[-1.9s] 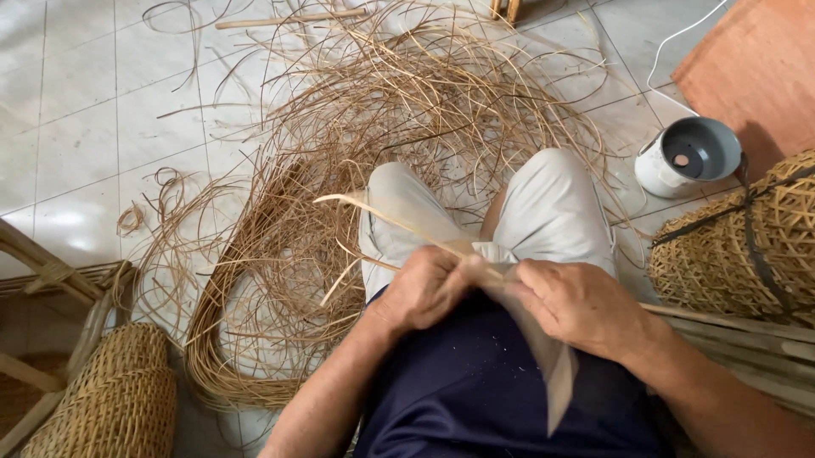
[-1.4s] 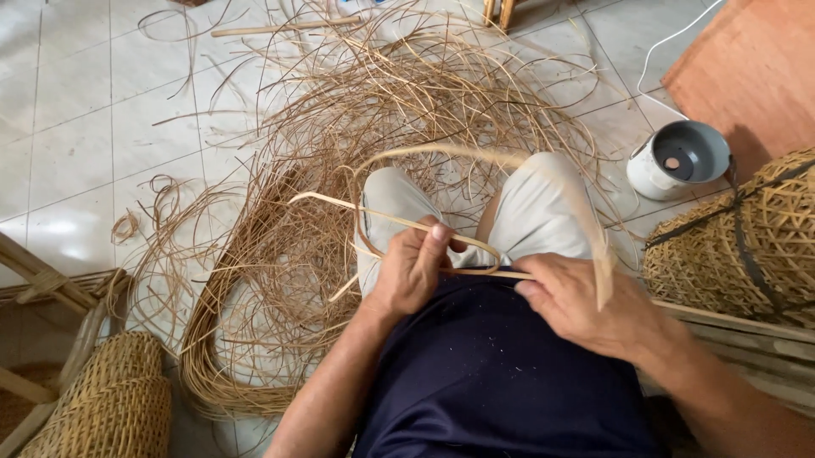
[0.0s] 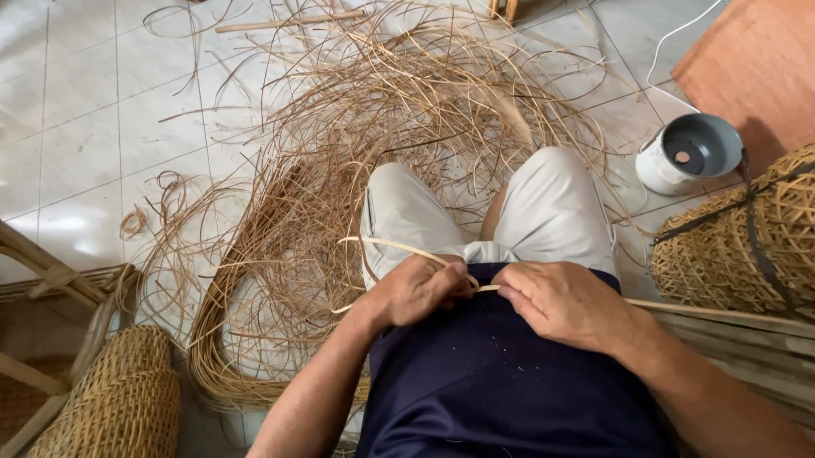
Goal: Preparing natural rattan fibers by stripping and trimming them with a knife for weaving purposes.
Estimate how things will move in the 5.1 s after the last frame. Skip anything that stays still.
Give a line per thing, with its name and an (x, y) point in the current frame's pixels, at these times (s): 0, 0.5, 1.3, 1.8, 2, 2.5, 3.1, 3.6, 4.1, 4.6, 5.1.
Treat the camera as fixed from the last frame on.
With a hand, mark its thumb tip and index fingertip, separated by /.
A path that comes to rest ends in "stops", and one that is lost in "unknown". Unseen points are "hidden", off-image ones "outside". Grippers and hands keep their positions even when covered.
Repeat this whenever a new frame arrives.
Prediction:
long rattan strip: (489, 288) (494, 292) (490, 279) (507, 293) (513, 298) (582, 272) (507, 224) (447, 270) (456, 280) (29, 398) (527, 274)
left hand: (463, 264)/(456, 299) (422, 255)/(435, 294) (475, 260)/(467, 291) (403, 255)/(406, 289) (361, 247)/(379, 277) (139, 284)/(116, 281) (412, 288)/(413, 249) (354, 222)/(384, 224) outside (278, 173)/(283, 171) (509, 285)/(521, 279)
right hand: (504, 286)/(521, 300) (536, 297)/(532, 301) (498, 284)/(508, 289) (560, 301)/(561, 301) (575, 310)/(575, 310) (633, 285)/(629, 285) (552, 260)/(538, 248) (523, 308)/(506, 302) (602, 275)/(594, 266) (556, 299)/(541, 270) (550, 284)/(545, 248)

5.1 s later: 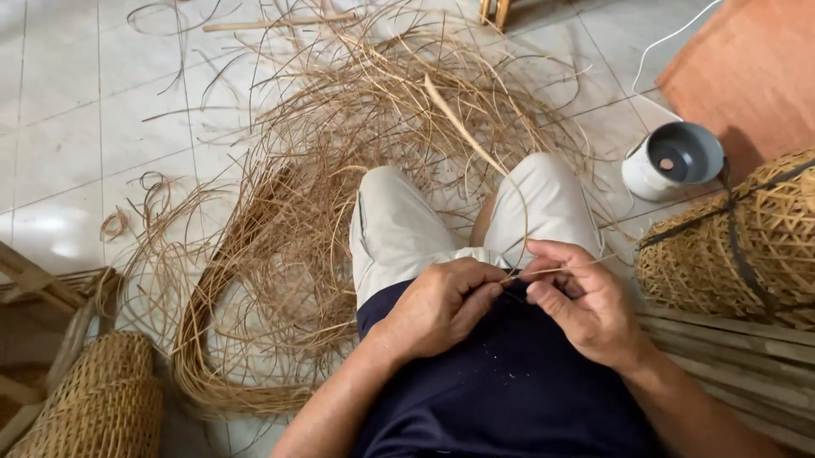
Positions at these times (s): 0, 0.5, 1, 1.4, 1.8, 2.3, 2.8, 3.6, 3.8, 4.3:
long rattan strip: (513, 276) (527, 273) (527, 271) (513, 260) (522, 258) (503, 251) (475, 250) (480, 311) (473, 326) (464, 316)
knife with dark blade: hidden hidden hidden hidden hidden hidden (771, 386) (415, 327) (412, 350) (442, 332)
left hand: (496, 286)/(508, 281) (502, 288)/(512, 282) (504, 284)/(514, 281) (488, 278)/(505, 263) (499, 272)/(501, 270) (492, 265)/(489, 266) (460, 268)/(471, 255) (448, 341)/(479, 319) (435, 362)/(464, 330) (422, 368)/(448, 352)
right hand: (536, 286)/(531, 250) (557, 260)/(547, 255) (537, 272)/(540, 247) (650, 345)/(645, 325) outside unknown

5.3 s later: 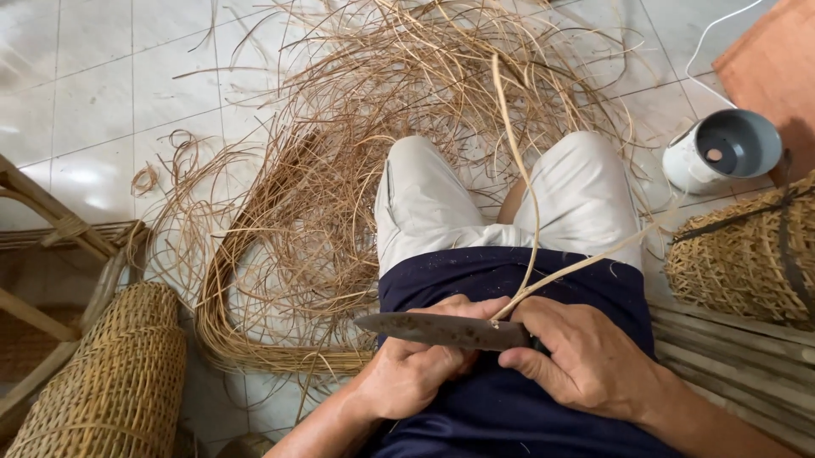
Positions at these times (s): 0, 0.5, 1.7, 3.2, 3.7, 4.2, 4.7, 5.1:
long rattan strip: (512, 305) (474, 315) (523, 326) (518, 318) (500, 336) (481, 340) (520, 320) (507, 320)
knife with dark blade: (452, 331) (530, 278) (452, 358) (460, 345) (462, 370) (544, 321) (458, 349) (465, 342)
left hand: (472, 346)/(501, 306) (442, 357)/(469, 322) (492, 369)/(515, 333) (493, 356)/(519, 319) (472, 382)/(496, 338) (456, 375)/(476, 343) (493, 356)/(521, 315) (476, 366)/(505, 321)
right hand: (503, 361)/(512, 339) (556, 329)/(565, 333) (505, 384)/(510, 354) (515, 372)/(506, 320) (512, 389)/(540, 375) (566, 354)/(573, 347) (512, 374)/(509, 332) (518, 373)/(527, 355)

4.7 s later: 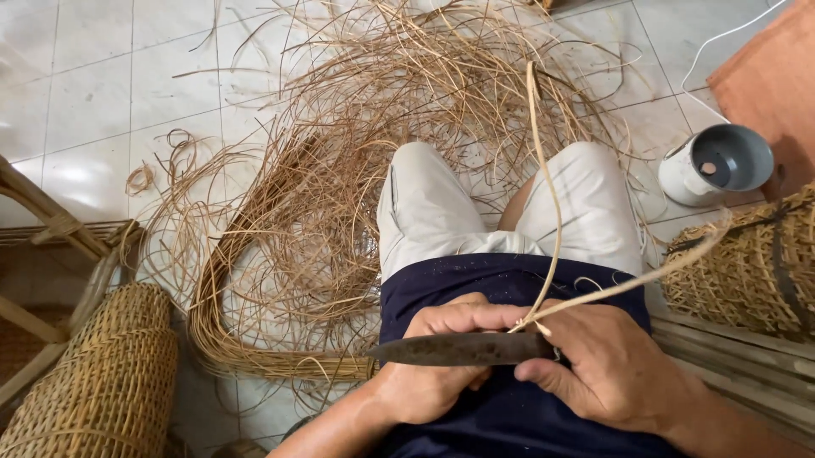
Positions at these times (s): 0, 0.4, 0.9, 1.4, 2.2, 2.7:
long rattan strip: (526, 321) (514, 320) (516, 342) (502, 351) (513, 319) (502, 330)
knife with dark blade: (463, 349) (469, 342) (459, 373) (525, 306) (469, 346) (445, 315)
left hand: (499, 356)/(527, 315) (482, 366)/(511, 321) (485, 382)/(514, 337) (458, 398)/(481, 362) (483, 358)/(509, 314) (474, 379)/(505, 322)
right hand: (517, 374)/(514, 333) (521, 374)/(530, 356) (512, 393)/(505, 358) (546, 358)/(565, 358) (535, 375)/(515, 296) (513, 349)/(481, 304)

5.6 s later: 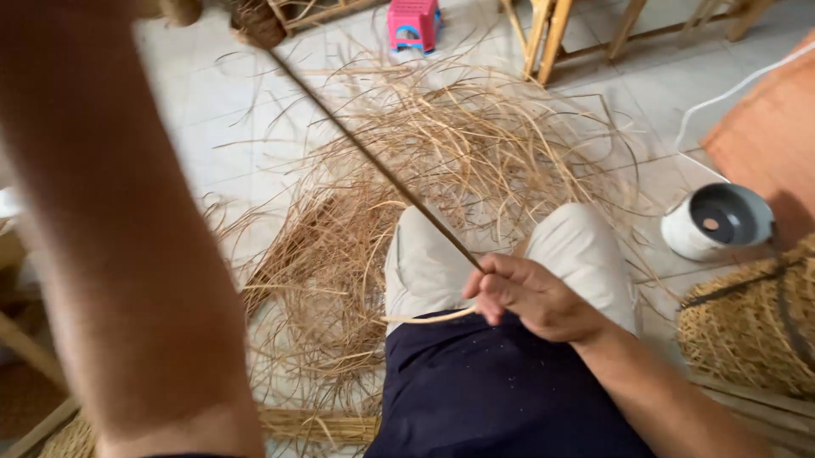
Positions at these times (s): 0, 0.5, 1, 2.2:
long rattan strip: (395, 182) (348, 233) (354, 251) (516, 294)
right hand: (484, 280)/(465, 295) (564, 283)/(554, 299) (567, 280)/(577, 287) (563, 287)/(546, 315)

